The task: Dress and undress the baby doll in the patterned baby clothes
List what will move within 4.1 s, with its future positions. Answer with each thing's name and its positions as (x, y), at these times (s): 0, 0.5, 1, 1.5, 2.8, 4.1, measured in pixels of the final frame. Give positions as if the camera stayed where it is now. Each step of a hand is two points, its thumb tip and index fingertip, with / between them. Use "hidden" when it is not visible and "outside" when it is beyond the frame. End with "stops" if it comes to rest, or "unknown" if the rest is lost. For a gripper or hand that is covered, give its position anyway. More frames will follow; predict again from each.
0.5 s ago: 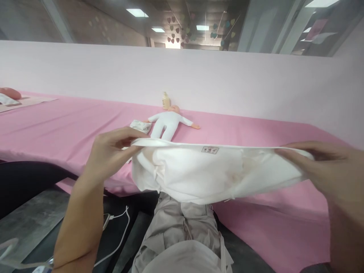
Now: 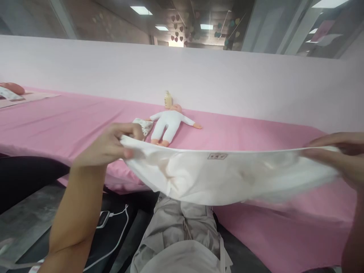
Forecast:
baby doll with white cloth body: (169, 121) (169, 121) (169, 121) (169, 121) (200, 126) (211, 138)
patterned long-sleeved baby top: (219, 176) (216, 166) (209, 154) (207, 147) (191, 140) (191, 140)
left hand: (144, 148)/(130, 145) (183, 128)/(182, 131) (184, 126)/(184, 126) (186, 123)/(185, 123) (203, 131)/(194, 123) (205, 193)/(203, 176)

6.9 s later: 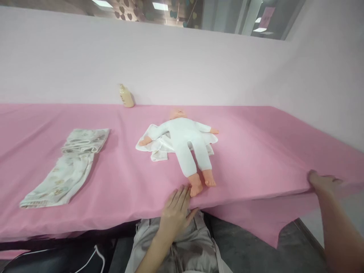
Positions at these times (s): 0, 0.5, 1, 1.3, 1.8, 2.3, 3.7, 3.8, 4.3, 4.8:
patterned long-sleeved baby top: (165, 144) (165, 144) (165, 144) (162, 144) (164, 145) (164, 144) (166, 146) (166, 144) (162, 145) (163, 128)
left hand: (196, 204)/(193, 186) (195, 206)/(191, 189) (153, 184)/(160, 185) (141, 135)/(142, 132) (132, 133)/(137, 135) (145, 138)/(140, 131) (149, 130)/(145, 134) (150, 135)/(148, 140) (151, 121)/(150, 126) (175, 112)/(175, 116)

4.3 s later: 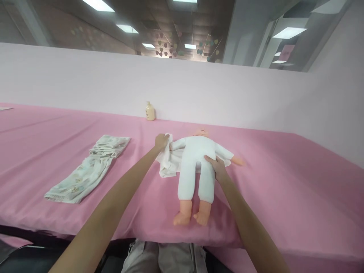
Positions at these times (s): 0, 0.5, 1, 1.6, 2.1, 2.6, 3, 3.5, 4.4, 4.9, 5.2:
baby doll with white cloth body: (198, 158) (194, 158) (193, 161) (191, 164) (189, 167) (190, 169) (186, 168) (183, 169) (182, 170) (178, 169) (175, 169)
patterned long-sleeved baby top: (173, 159) (178, 144) (176, 148) (184, 151) (185, 151) (186, 151) (200, 154) (200, 157) (188, 155) (187, 154) (186, 158)
left hand: (168, 136)/(167, 140) (191, 130)/(191, 134) (189, 139)/(189, 137) (207, 163)/(210, 162) (203, 162)/(205, 160) (201, 161)/(204, 160) (208, 139)/(205, 126) (205, 146)/(211, 136) (209, 151)/(211, 140) unknown

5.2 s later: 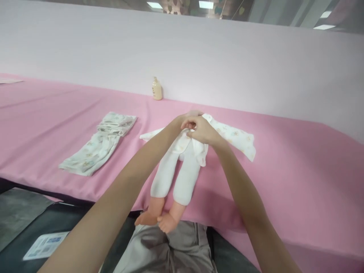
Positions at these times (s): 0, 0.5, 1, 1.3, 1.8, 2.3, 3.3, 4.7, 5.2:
patterned long-sleeved baby top: (193, 143) (193, 151) (194, 144) (192, 143) (183, 142) (184, 139) stops
left hand: (198, 118)/(200, 124) (193, 123)/(198, 118) (200, 131)/(203, 120) (186, 130)/(190, 123) (153, 192)/(160, 181) (158, 216)/(166, 204) (160, 219)/(165, 205) (159, 227)/(168, 222) (161, 220)/(167, 215)
right hand: (191, 135)/(181, 131) (181, 154)/(170, 147) (212, 113)/(210, 112) (212, 135)/(209, 134) (182, 129)/(181, 128) (203, 226)/(190, 217) (276, 234)/(272, 217) unknown

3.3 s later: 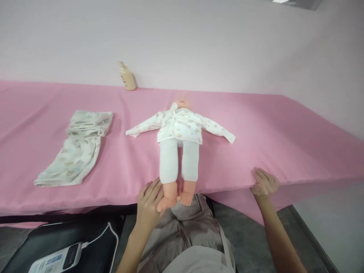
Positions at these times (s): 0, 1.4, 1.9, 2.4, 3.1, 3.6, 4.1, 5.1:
baby doll with white cloth body: (180, 141) (180, 141) (180, 141) (180, 141) (178, 128) (175, 127) stops
patterned long-sleeved baby top: (180, 126) (180, 126) (180, 126) (180, 126) (180, 126) (176, 114) (176, 119) (204, 121)
left hand: (168, 198)/(169, 186) (169, 204)/(175, 197) (169, 198)/(173, 191) (172, 193)/(176, 181) (176, 129)/(177, 119) (168, 123)/(167, 119) (127, 124)/(126, 120) (76, 179)/(73, 173)

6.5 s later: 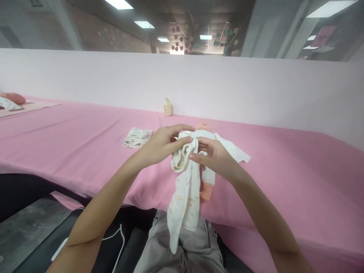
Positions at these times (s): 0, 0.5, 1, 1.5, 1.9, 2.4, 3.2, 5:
patterned baby pants: (185, 182) (206, 164) (209, 154) (200, 170) (200, 170) (196, 167) (199, 163) (199, 163)
left hand: (193, 139)/(196, 132) (192, 135)/(198, 131) (184, 124)/(182, 111) (188, 146)/(187, 147) (185, 145)/(187, 143) (179, 134)/(184, 138) (185, 140)/(188, 140) (186, 145)/(190, 144)
right hand: (189, 151)/(188, 148) (240, 122)/(239, 132) (224, 118)/(225, 119) (188, 145)/(185, 139) (186, 139)/(188, 141) (180, 152)/(182, 146) (188, 141)/(188, 141) (188, 155)/(185, 148)

